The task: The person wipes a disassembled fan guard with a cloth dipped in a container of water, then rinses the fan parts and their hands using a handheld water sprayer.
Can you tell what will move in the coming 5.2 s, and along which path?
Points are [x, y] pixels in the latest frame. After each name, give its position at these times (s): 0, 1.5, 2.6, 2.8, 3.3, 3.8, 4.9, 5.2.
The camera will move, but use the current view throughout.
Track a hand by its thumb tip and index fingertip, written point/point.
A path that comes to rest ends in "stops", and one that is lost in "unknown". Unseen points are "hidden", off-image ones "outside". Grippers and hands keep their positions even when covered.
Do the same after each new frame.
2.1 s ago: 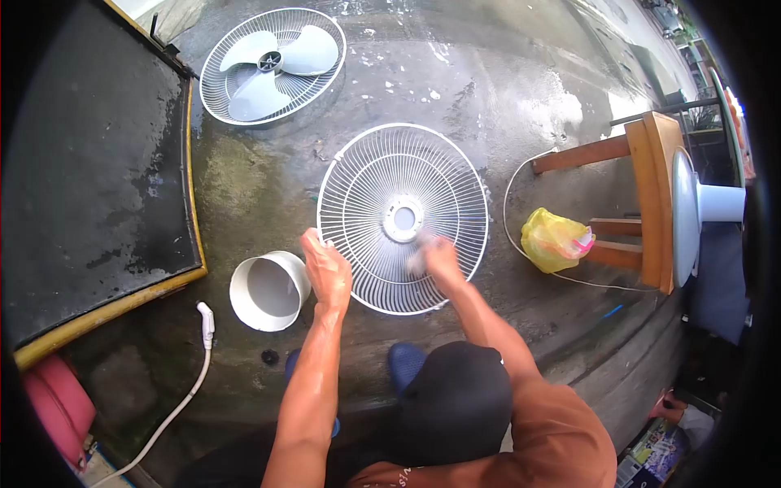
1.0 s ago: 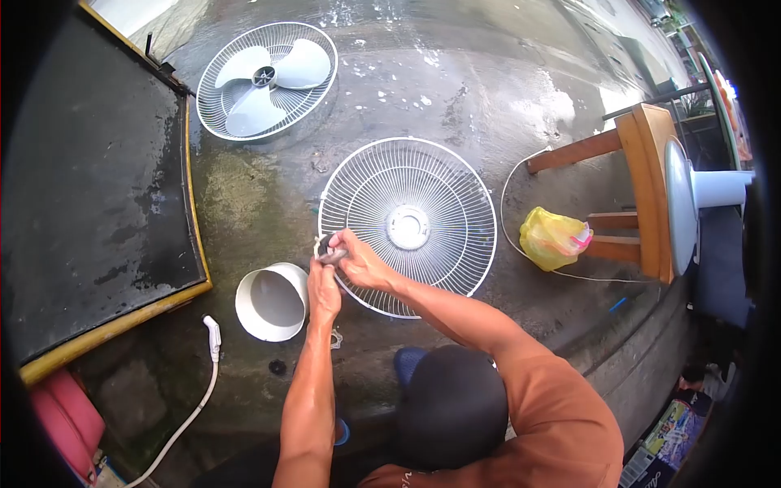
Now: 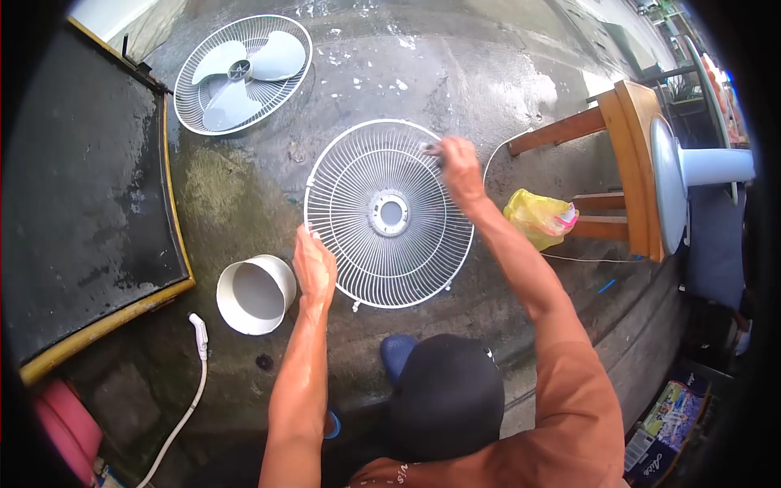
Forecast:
white wire fan guard with solid center disc: [389, 213] [418, 180] [249, 209] [250, 206] [250, 203] [264, 187] [274, 186] [267, 199]
small gray cloth: [433, 152] [491, 182] [256, 274] [253, 263] [237, 163] [340, 72] [352, 78] [252, 96]
left hand: [315, 235]/[310, 228] [346, 147]/[356, 188] [213, 114]/[222, 140] [208, 125]/[214, 150] [216, 89]/[231, 108] [200, 97]/[219, 112] [205, 101]/[215, 130] [195, 104]/[205, 129]
right hand: [444, 155]/[436, 147] [495, 200]/[480, 179] [255, 290]/[257, 283] [265, 298]/[267, 285] [251, 152]/[236, 122] [350, 70]/[341, 56] [355, 86]/[355, 71] [275, 91]/[270, 71]

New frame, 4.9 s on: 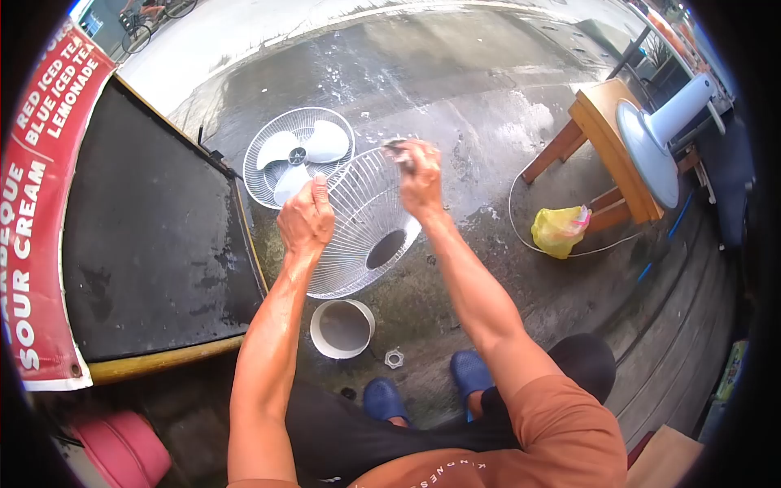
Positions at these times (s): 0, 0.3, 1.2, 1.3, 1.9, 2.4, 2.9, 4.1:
white wire fan guard with solid center disc: [366, 226] [362, 236] [343, 233] [349, 233] [358, 236] [363, 241] [365, 242] [368, 231]
small gray cloth: [399, 155] [346, 172] [402, 184] [420, 171] [407, 139] [393, 138] [325, 199] [426, 155]
left hand: [318, 176]/[320, 196] [310, 178]/[311, 195] [289, 198]/[287, 212] [292, 203]/[289, 222] [265, 211]/[269, 223] [312, 201]/[306, 220] [298, 193]/[307, 210] [281, 193]/[287, 224]
right hand: [402, 159]/[400, 150] [359, 169]/[356, 157] [409, 187]/[410, 168] [422, 173]/[417, 161] [395, 137]/[413, 158] [386, 136]/[396, 125] [339, 198]/[330, 189] [417, 150]/[418, 160]

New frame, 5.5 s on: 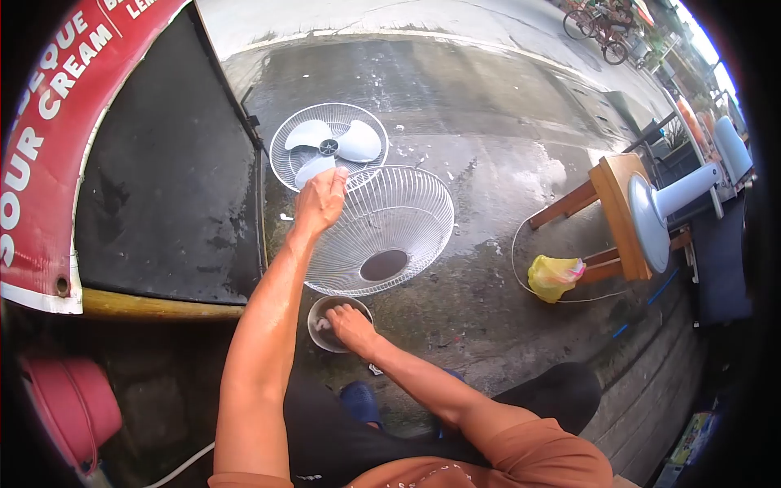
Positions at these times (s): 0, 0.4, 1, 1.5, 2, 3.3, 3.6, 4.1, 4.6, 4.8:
white wire fan guard with solid center disc: [378, 232] [378, 234] [379, 241] [384, 239] [390, 234] [406, 209] [397, 214] [400, 218] [385, 223] [384, 222]
small gray cloth: [323, 322] [329, 323] [368, 187] [380, 191] [451, 203] [381, 240] [337, 317] [328, 308] [368, 183] [413, 165]
left hand: [345, 168]/[341, 189] [344, 174]/[340, 196] [350, 169]/[342, 190] [354, 169]/[346, 183] [338, 168]/[330, 190] [366, 171]/[353, 182] [363, 172]/[354, 188] [367, 168]/[360, 196] [346, 161]/[347, 197] [359, 169]/[347, 198]
right hand: [337, 324]/[331, 317] [341, 326]/[339, 324] [391, 187]/[379, 175] [399, 190]/[390, 178] [458, 209]/[455, 195] [388, 246]/[391, 229] [343, 318]/[343, 315] [338, 316]/[334, 307] [385, 182]/[373, 173] [424, 164]/[420, 156]

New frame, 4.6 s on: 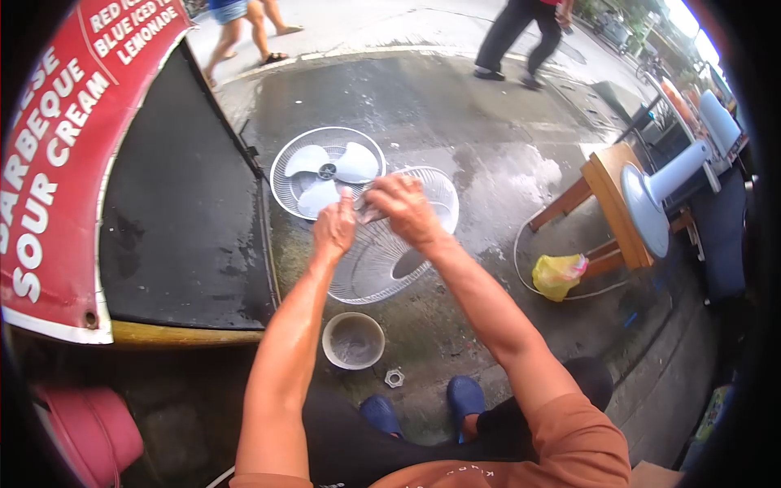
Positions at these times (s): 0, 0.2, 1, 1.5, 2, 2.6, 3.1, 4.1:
white wire fan guard with solid center disc: [388, 242] [387, 241] [401, 230] [399, 228] [395, 229] [386, 241] stops
small gray cloth: [369, 206] [409, 184] [453, 189] [432, 199] [431, 222] [421, 226] [416, 223] [406, 225]
left hand: [346, 187]/[350, 220] [359, 193]/[350, 222] [338, 195]/[327, 223] [337, 194]/[331, 218] [348, 187]/[338, 216] [321, 203]/[329, 222] stops
right hand: [384, 203]/[372, 196] [419, 183]/[414, 175] [447, 198]/[450, 183] [424, 199]/[438, 189] [422, 224]/[433, 215] [415, 227]/[418, 226] [414, 225]/[416, 215] [410, 227]/[415, 219]

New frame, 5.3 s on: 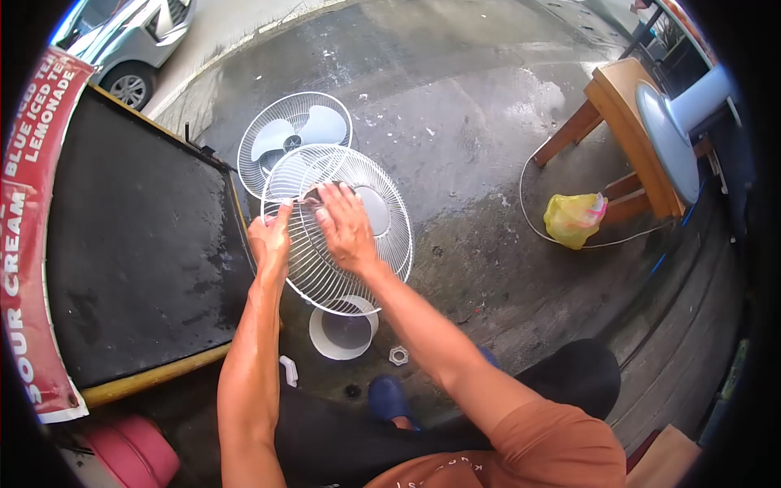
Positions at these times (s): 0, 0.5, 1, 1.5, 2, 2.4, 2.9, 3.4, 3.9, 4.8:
white wire fan guard with solid center disc: [337, 229] [335, 227] [341, 222] [391, 179] [405, 205] stops
small gray cloth: [316, 198] [331, 204] [425, 257] [478, 220] [457, 193] [331, 226] [348, 332] [340, 325] [353, 323] [354, 319]
left hand: [290, 200]/[282, 224] [289, 197]/[279, 220] [278, 185]/[283, 206] [338, 193]/[347, 201] [394, 253]/[385, 263] [336, 219]/[342, 225] [291, 271]/[282, 269] [342, 338]/[342, 334] [358, 329]/[349, 309] [356, 336]/[350, 311]
right hand: [319, 212]/[327, 184] [324, 222]/[347, 194] [436, 244]/[430, 253] [483, 207]/[482, 207] [451, 195]/[456, 182] [329, 256]/[331, 248] [353, 337]/[355, 327] [338, 325]/[336, 320] [360, 301]/[362, 287] [388, 290]/[394, 271]

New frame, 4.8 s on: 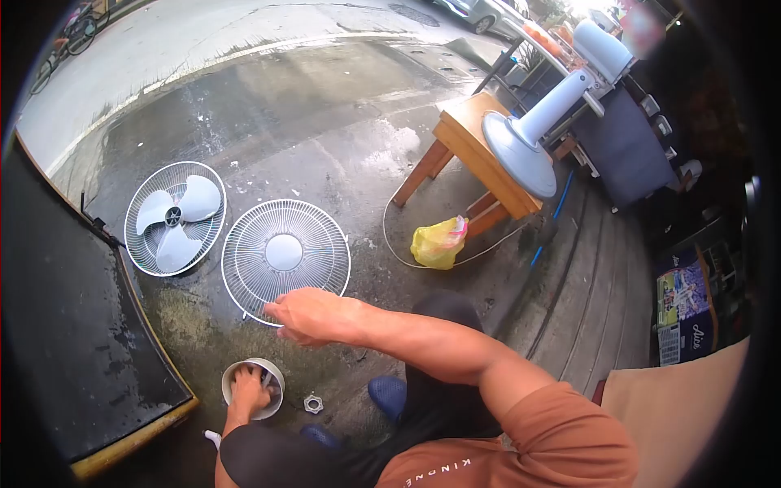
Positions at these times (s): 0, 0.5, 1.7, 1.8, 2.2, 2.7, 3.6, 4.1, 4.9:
small gray cloth: [261, 378] [265, 380] [257, 377] [261, 379] [265, 381] [234, 379] [229, 457] [201, 453] [213, 432]
white plastic container: [253, 388] [253, 388] [253, 388] [253, 388] [253, 388] [253, 388] [230, 387] [223, 383] [216, 429]
left hand: [267, 393]/[255, 372] [272, 392]/[255, 369] [272, 397]/[257, 393] [270, 387]/[257, 384] [274, 392]/[269, 385] [243, 367]/[246, 378] [230, 452]/[231, 446] [195, 438]/[210, 453] [230, 445]/[234, 442]
right hand: [284, 336]/[285, 318] [290, 336]/[292, 320] [290, 337]/[287, 315] [295, 338]/[292, 316] [285, 338]/[288, 322] [279, 343]/[271, 325] [205, 371]/[215, 364] [196, 361]/[210, 358] [254, 445]/[242, 445]

